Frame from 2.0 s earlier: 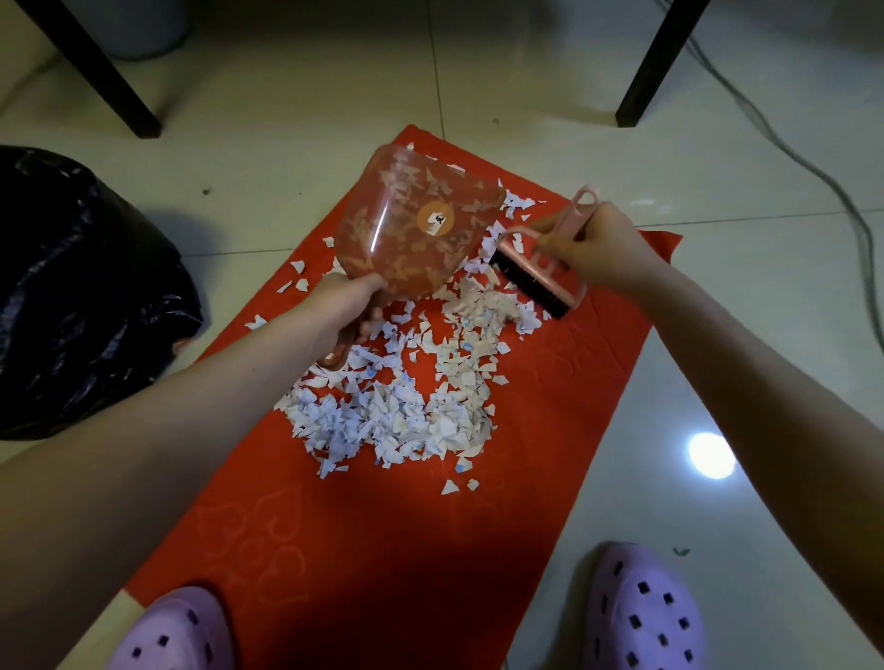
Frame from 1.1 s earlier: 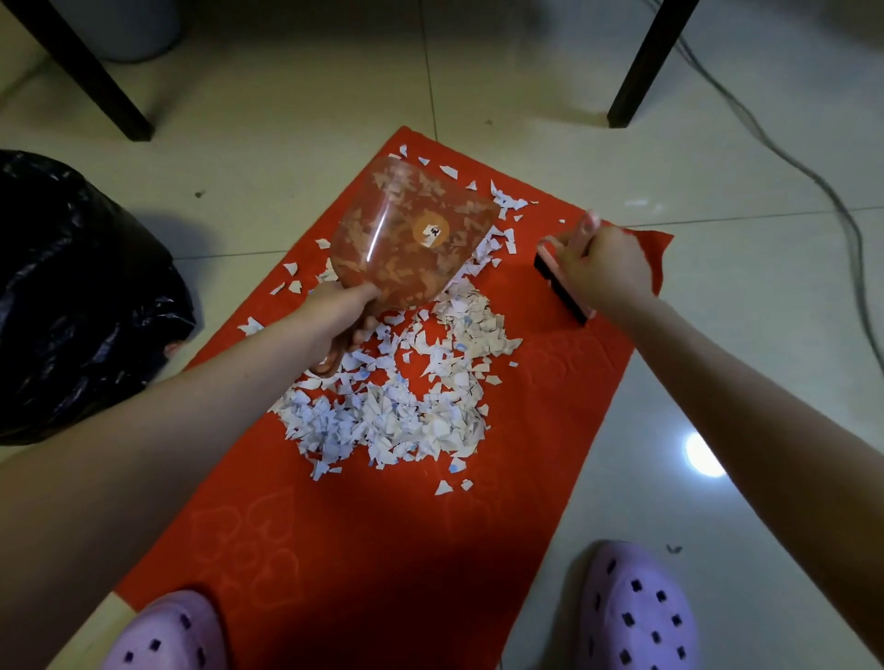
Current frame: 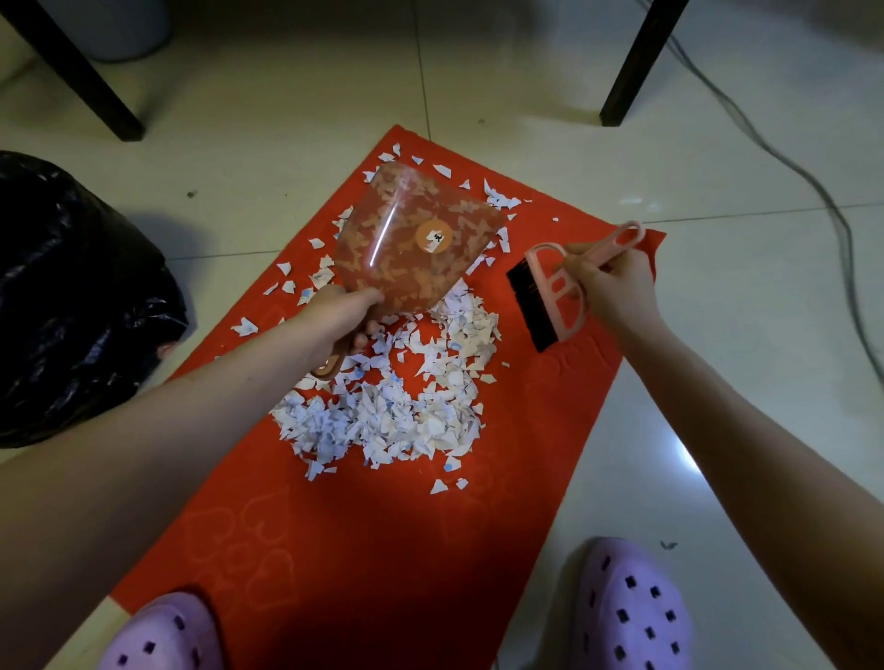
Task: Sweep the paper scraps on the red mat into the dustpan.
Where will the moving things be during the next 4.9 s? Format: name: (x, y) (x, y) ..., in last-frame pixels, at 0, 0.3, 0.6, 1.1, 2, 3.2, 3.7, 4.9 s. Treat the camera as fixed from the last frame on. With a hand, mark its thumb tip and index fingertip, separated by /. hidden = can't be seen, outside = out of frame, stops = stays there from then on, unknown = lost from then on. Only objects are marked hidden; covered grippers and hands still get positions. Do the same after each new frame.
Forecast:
translucent brown dustpan: (412, 243) (415, 247) (416, 250) (417, 247) (380, 208) (393, 222) (391, 224) (388, 228)
small pink hand brush: (557, 287) (563, 292) (575, 278) (578, 269) (519, 200) (541, 210) (547, 224) (511, 267)
left hand: (382, 296)/(381, 307) (385, 300)/(384, 313) (387, 299)/(389, 317) (387, 299)/(390, 316) (365, 262)/(367, 281) (375, 275)/(375, 291) (374, 277)/(374, 292) (369, 281)/(370, 296)
right hand: (574, 256)/(564, 251) (554, 261)/(554, 289) (590, 239)/(580, 240) (590, 235)/(578, 239) (510, 189)/(519, 213) (533, 184)/(540, 207) (557, 177)/(545, 213) (517, 237)/(515, 250)

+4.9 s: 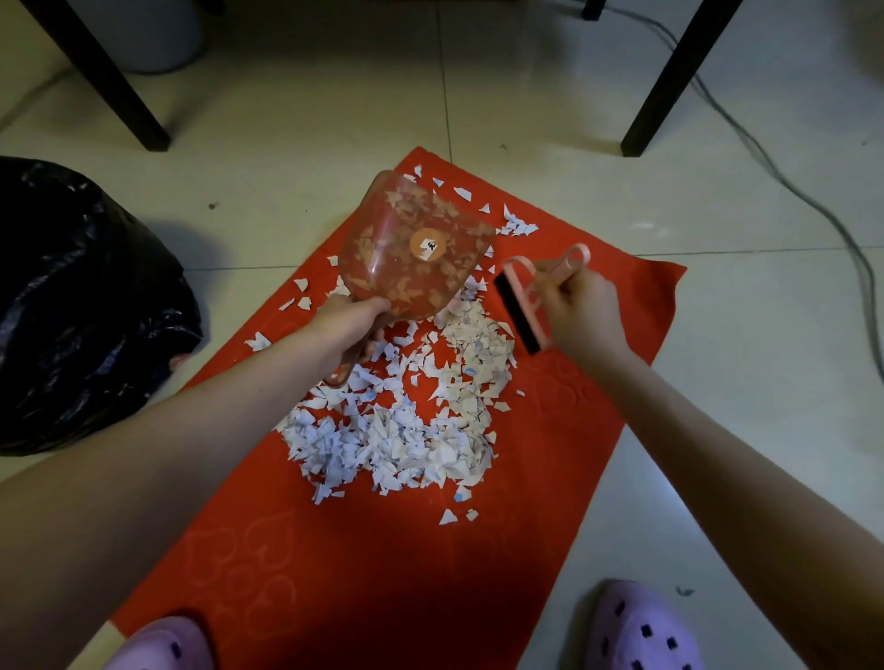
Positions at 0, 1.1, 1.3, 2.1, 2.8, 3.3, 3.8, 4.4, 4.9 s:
translucent brown dustpan: (410, 251) (362, 224) (359, 218) (361, 233) (375, 235) (378, 238) (383, 240) (385, 243) (368, 222)
small pink hand brush: (532, 296) (511, 232) (501, 197) (485, 212) (500, 264) (530, 289) (541, 308) (524, 293) (480, 268)
left hand: (388, 303)/(388, 318) (352, 283)/(352, 299) (350, 277)/(349, 291) (348, 291)/(348, 306) (358, 291)/(357, 308) (360, 295)/(359, 311) (363, 300)/(364, 315) (367, 301)/(367, 316) (357, 278)/(357, 293)
right hand: (540, 267)/(536, 278) (516, 215)/(503, 206) (505, 183)/(502, 185) (484, 201)/(485, 210) (498, 260)/(496, 264) (533, 275)/(523, 273) (543, 282)/(539, 284) (522, 280)/(525, 297) (479, 240)/(475, 249)

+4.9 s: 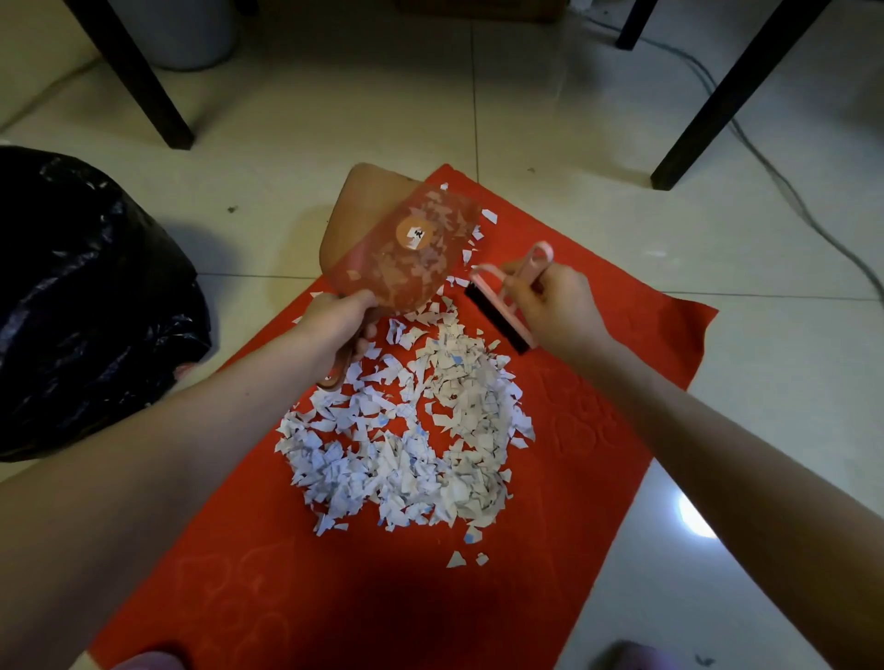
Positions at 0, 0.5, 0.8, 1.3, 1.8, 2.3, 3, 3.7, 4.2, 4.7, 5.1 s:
translucent brown dustpan: (395, 242) (372, 201) (366, 205) (364, 205) (345, 220) (365, 230) (367, 241) (371, 241) (376, 246) (378, 246) (370, 238)
small pink hand brush: (508, 298) (497, 188) (472, 246) (472, 218) (488, 254) (487, 296) (509, 266) (506, 264) (510, 267) (503, 277) (490, 284)
left hand: (378, 299)/(377, 314) (364, 263)/(366, 279) (357, 266)/(358, 282) (353, 266)/(355, 283) (334, 282)/(336, 297) (350, 290)/(355, 302) (354, 299)/(357, 315) (358, 299)/(360, 317) (363, 303)/(363, 320) (365, 304)/(365, 323) (359, 296)/(361, 313)
right hand: (510, 270)/(504, 278) (497, 180)/(502, 190) (468, 222)/(463, 224) (467, 203)/(470, 208) (487, 239)/(473, 234) (486, 287)/(471, 282) (512, 242)/(499, 240) (514, 241)/(500, 237) (521, 245)/(506, 236) (513, 258)/(498, 252) (500, 255)/(488, 256)

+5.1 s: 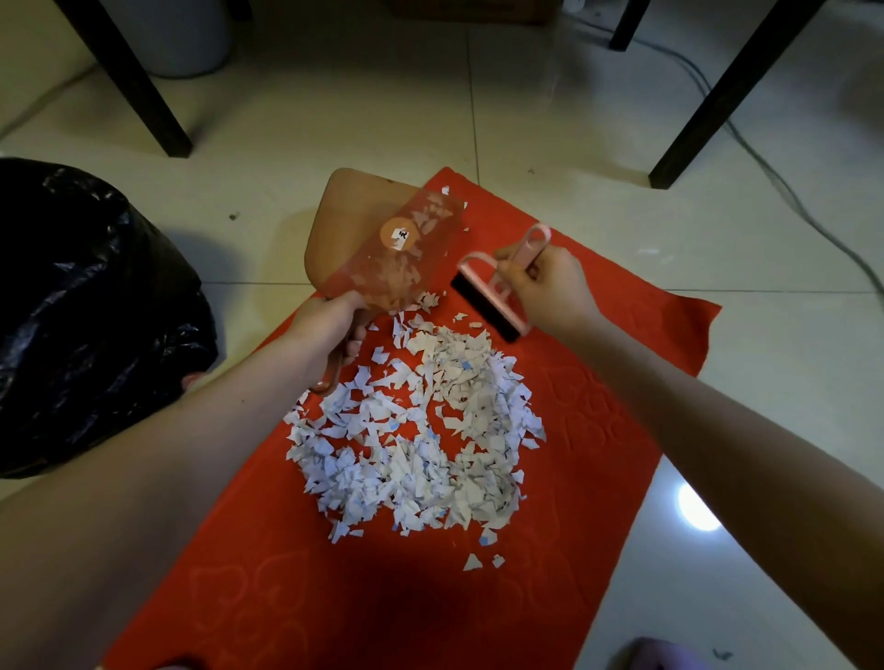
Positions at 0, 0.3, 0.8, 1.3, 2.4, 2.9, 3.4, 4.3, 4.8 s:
translucent brown dustpan: (378, 243) (367, 226) (335, 201) (330, 200) (344, 198) (345, 206) (323, 197) (335, 208) (327, 205)
small pink hand brush: (499, 286) (507, 226) (446, 161) (460, 216) (460, 183) (479, 207) (426, 184) (422, 193) (469, 213)
left hand: (369, 301)/(371, 318) (358, 283)/(360, 300) (328, 261)/(337, 275) (326, 260)/(333, 276) (338, 260)/(344, 276) (337, 268)/(342, 283) (322, 259)/(330, 277) (330, 269)/(337, 286) (324, 267)/(331, 283)
right hand: (508, 257)/(495, 259) (512, 207)/(502, 205) (444, 150)/(451, 158) (463, 204)/(447, 203) (458, 171)/(454, 174) (477, 186)/(464, 184) (424, 177)/(417, 176) (417, 191)/(420, 195) (466, 198)/(453, 199)

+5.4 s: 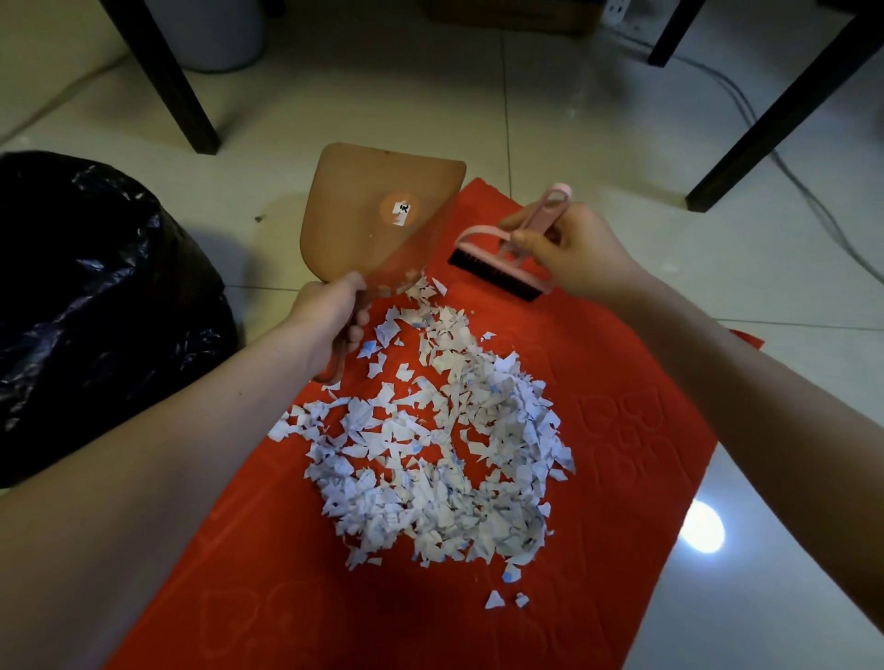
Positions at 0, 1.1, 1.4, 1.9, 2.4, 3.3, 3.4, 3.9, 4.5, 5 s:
translucent brown dustpan: (377, 220) (400, 228) (387, 230) (392, 227) (405, 229) (403, 228) (395, 228) (379, 221) (351, 225) (357, 218)
small pink hand brush: (508, 253) (571, 219) (561, 238) (519, 260) (584, 215) (512, 237) (503, 266) (513, 194) (479, 272) (459, 206)
left hand: (364, 282)/(371, 299) (386, 289)/(389, 306) (373, 291)/(376, 308) (377, 289)/(379, 307) (391, 291)/(393, 306) (389, 289)/(392, 305) (384, 287)/(386, 303) (370, 280)/(374, 296) (347, 285)/(353, 300) (352, 280)/(359, 297)
right hand: (517, 234)/(498, 227) (573, 200)/(569, 216) (576, 204)/(570, 196) (516, 256)/(512, 259) (594, 195)/(590, 203) (506, 230)/(510, 236) (500, 253)/(492, 249) (517, 179)/(510, 176) (487, 263)/(468, 262) (455, 200)/(450, 199)

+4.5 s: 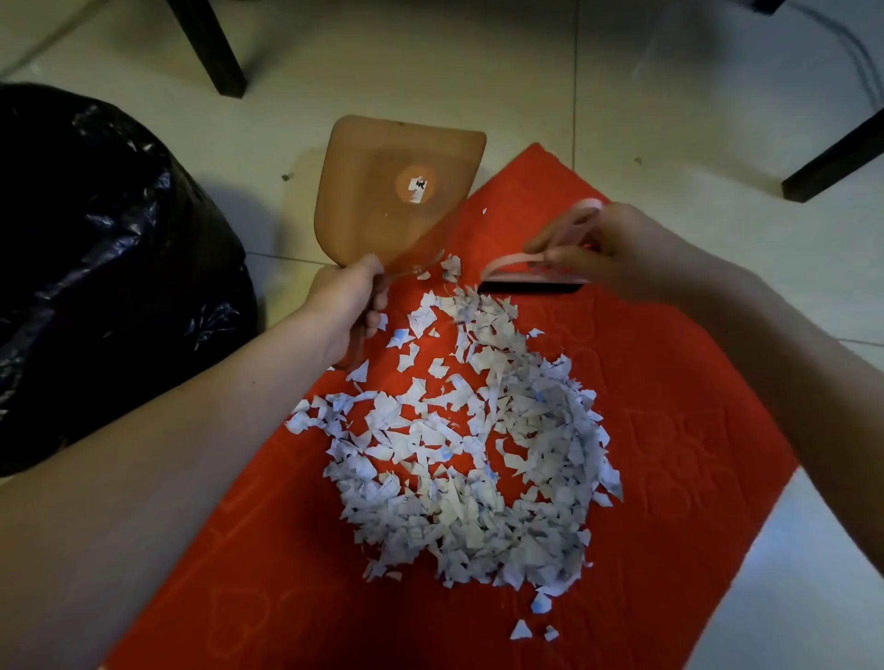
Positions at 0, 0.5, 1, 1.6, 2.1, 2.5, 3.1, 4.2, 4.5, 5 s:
translucent brown dustpan: (392, 196) (400, 189) (407, 186) (403, 194) (394, 183) (368, 186) (372, 175) (360, 183) (357, 184) (370, 184)
small pink hand brush: (539, 264) (519, 179) (572, 194) (558, 282) (530, 166) (460, 255) (514, 195) (460, 208) (524, 234) (510, 272)
left hand: (382, 266)/(388, 286) (389, 262)/(396, 282) (394, 260)/(400, 279) (389, 267)/(394, 288) (383, 256)/(392, 278) (360, 261)/(367, 280) (363, 250)/(374, 270) (352, 256)/(361, 275) (351, 255)/(362, 276) (358, 258)/(365, 281)
right hand: (550, 254)/(526, 251) (516, 172)/(508, 170) (576, 177)/(555, 171) (559, 266)/(538, 264) (533, 159)/(525, 153) (458, 261)/(444, 258) (518, 187)/(503, 179) (453, 206)/(444, 206) (518, 216)/(501, 215) (520, 250)/(496, 242)

